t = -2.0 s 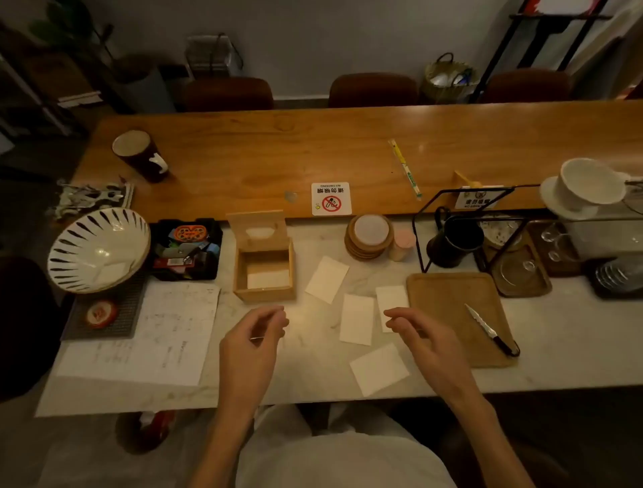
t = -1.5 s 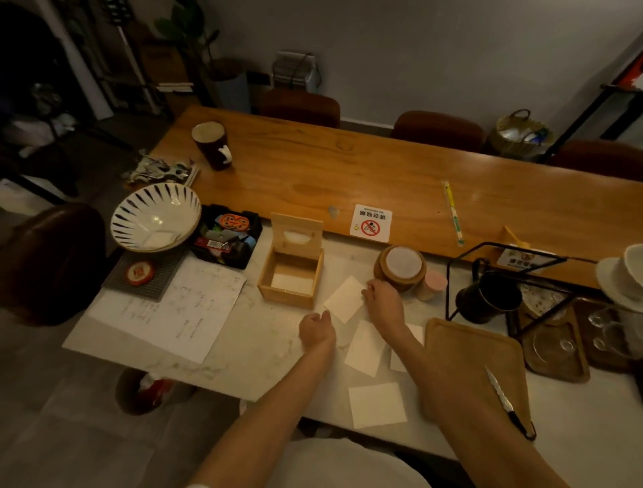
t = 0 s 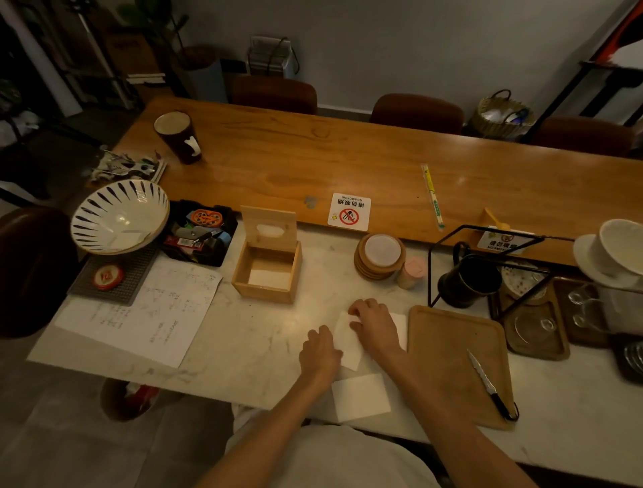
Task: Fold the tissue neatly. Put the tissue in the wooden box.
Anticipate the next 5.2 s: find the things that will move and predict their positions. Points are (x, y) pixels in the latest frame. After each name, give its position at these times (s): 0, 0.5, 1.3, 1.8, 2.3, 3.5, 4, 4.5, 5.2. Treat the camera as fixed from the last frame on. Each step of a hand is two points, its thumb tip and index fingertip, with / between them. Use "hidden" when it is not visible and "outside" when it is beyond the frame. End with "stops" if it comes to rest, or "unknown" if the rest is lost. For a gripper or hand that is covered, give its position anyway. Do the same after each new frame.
white folded tissue: (347, 340) (348, 346) (359, 398) (360, 382) (387, 340) (343, 331) (341, 332) (342, 327) (342, 335)
white folded tissue: (398, 330) (398, 330) (398, 330) (398, 330) (392, 345) hidden hidden hidden hidden
left hand: (339, 348)/(328, 339) (342, 352)/(334, 339) (344, 396)/(344, 376) (347, 370)/(350, 366) (387, 325)/(391, 311) (334, 336)/(335, 312) (324, 335)/(330, 307) (320, 328)/(331, 317) (321, 330)/(324, 333)
right hand: (354, 322)/(353, 310) (358, 329)/(357, 323) (378, 393)/(370, 370) (368, 386)/(370, 373) (383, 348)/(398, 349) (345, 343)/(364, 302) (347, 336)/(360, 304) (363, 329)/(360, 320) (363, 335)/(361, 324)

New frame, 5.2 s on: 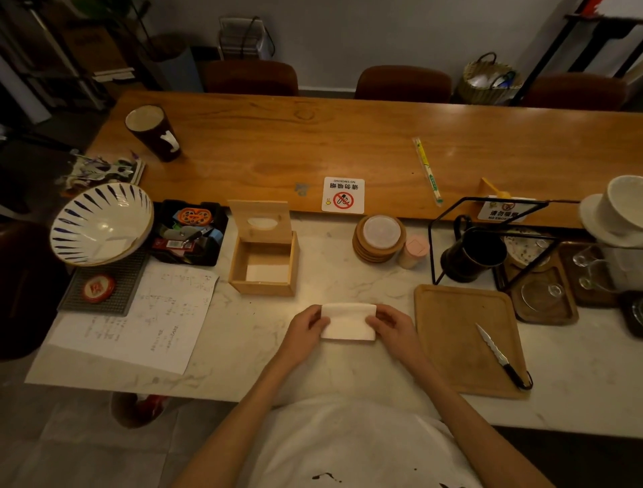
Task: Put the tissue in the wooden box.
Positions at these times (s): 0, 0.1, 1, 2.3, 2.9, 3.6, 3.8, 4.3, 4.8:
white folded tissue: (349, 322) (348, 324) (252, 245) (258, 274) (271, 271) stops
left hand: (326, 319)/(330, 321) (325, 321)/(330, 323) (237, 270)/(240, 245) (239, 272)/(239, 247) (246, 264)/(259, 258) (225, 242)/(235, 233) (233, 226)/(248, 229) (250, 251)/(248, 233) (248, 367)/(236, 327)
right hand: (369, 319)/(367, 309) (367, 324)/(363, 306) (269, 240)/(257, 226) (266, 277)/(265, 259) (289, 268)/(291, 262) (302, 242)/(302, 235) (309, 233)/(296, 237) (312, 239)/(296, 239) (300, 356)/(326, 329)

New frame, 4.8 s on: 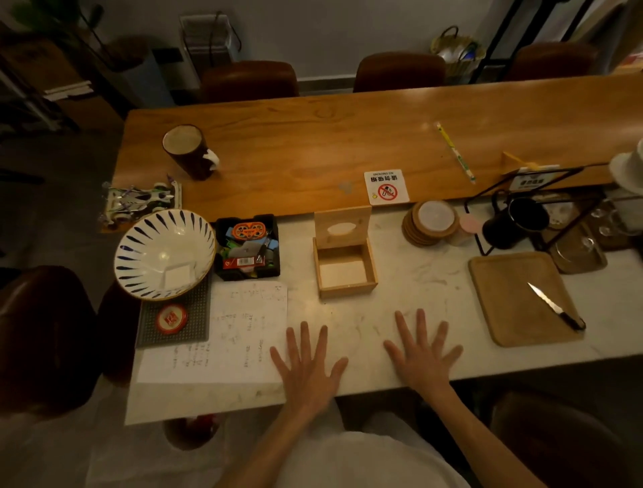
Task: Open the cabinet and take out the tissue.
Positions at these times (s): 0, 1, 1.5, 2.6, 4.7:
white cabinet door: hidden (278, 386) (278, 386) (290, 418) (209, 471)
left hand: (345, 360)/(319, 327) (334, 364)/(320, 335) (336, 376)/(322, 360) (319, 417)/(338, 414) (188, 444)/(165, 464)
right hand: (388, 340)/(404, 312) (392, 345)/(401, 318) (403, 368)/(404, 366) (380, 411)/(375, 399) unknown

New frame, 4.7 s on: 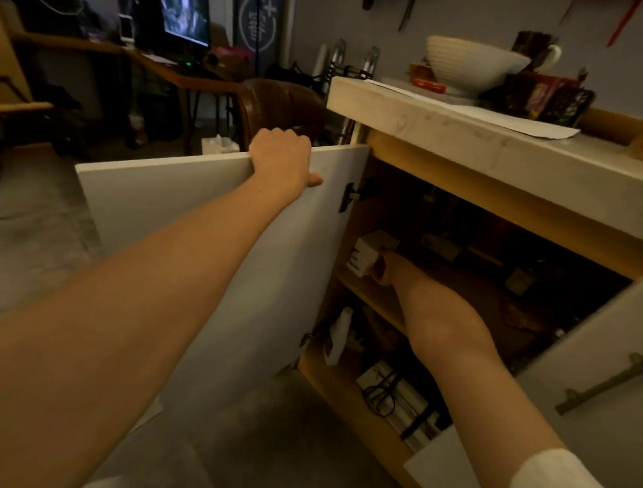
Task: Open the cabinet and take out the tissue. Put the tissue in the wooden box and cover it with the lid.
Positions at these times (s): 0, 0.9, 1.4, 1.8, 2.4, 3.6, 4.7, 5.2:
white cabinet door: (241, 292) (248, 279) (219, 299) (219, 305) (398, 370) (533, 126) hidden hidden
thick stack of white tissues: (374, 248) (374, 240) (278, 227) (287, 264) hidden hidden outside outside
left hand: (321, 175)/(292, 161) (322, 172)/(293, 159) (188, 118)/(193, 158) (112, 173)/(137, 197) (484, 363)/(470, 259) outside/(538, 169) outside outside

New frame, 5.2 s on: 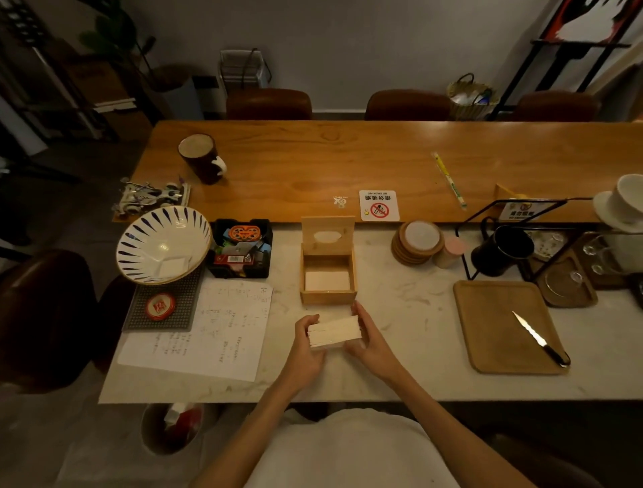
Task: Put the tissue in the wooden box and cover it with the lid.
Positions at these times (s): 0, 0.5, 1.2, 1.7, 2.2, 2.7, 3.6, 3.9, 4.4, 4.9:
thick stack of white tissues: (335, 332) (334, 335) (343, 342) (360, 271) (325, 272) (326, 278) (319, 278) (319, 279) (330, 278) (328, 278)
left hand: (331, 346)/(316, 317) (323, 348)/(322, 323) (334, 338)/(332, 325) (299, 281)/(299, 270) (297, 284)/(300, 276) (298, 285)/(298, 277) (298, 284)/(299, 277) (298, 285)/(299, 278) (307, 275)/(317, 257) (309, 277)/(312, 274)
right hand: (344, 342)/(354, 307) (348, 340)/(348, 321) (344, 348)/(335, 316) (361, 275)/(359, 257) (322, 273)/(312, 257) (324, 276)/(331, 278) (321, 282)/(321, 275) (320, 280)/(321, 276) (345, 274)/(345, 266) (338, 282)/(347, 277)

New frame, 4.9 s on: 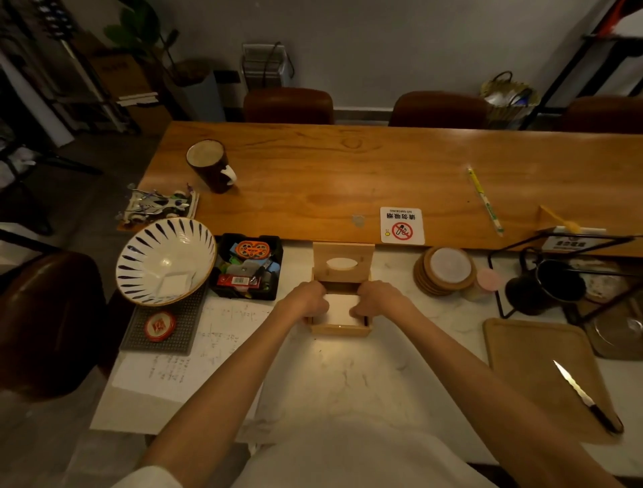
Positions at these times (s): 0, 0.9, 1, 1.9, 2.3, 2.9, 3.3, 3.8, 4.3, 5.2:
wooden tissue box: (341, 309) (341, 309) (340, 310) (366, 344) (365, 348) (364, 348) (364, 346) (362, 345) (362, 343) (366, 349)
wooden lid with oval slot: (343, 263) (343, 263) (343, 263) (343, 263) (343, 263) (366, 344) (365, 341) stops
thick stack of white tissues: (341, 309) (340, 309) (340, 310) (367, 352) (367, 352) (367, 352) (367, 352) hidden hidden (366, 352)
left hand: (320, 305)/(323, 300) (320, 320)/(327, 294) (323, 321)/(330, 288) (330, 308)/(357, 315) (324, 289)/(329, 311) (342, 345)/(348, 318) (337, 345)/(337, 313) (337, 347)/(333, 318) (338, 347)/(332, 321) (353, 341)/(361, 333)
right hand: (352, 313)/(362, 306) (353, 322)/(359, 299) (350, 322)/(354, 299) (431, 312)/(398, 314) (417, 307)/(400, 319) (394, 344)/(393, 323) (393, 346)/(396, 323) (357, 334)/(364, 336) (361, 334)/(362, 338) (377, 353)/(377, 350)

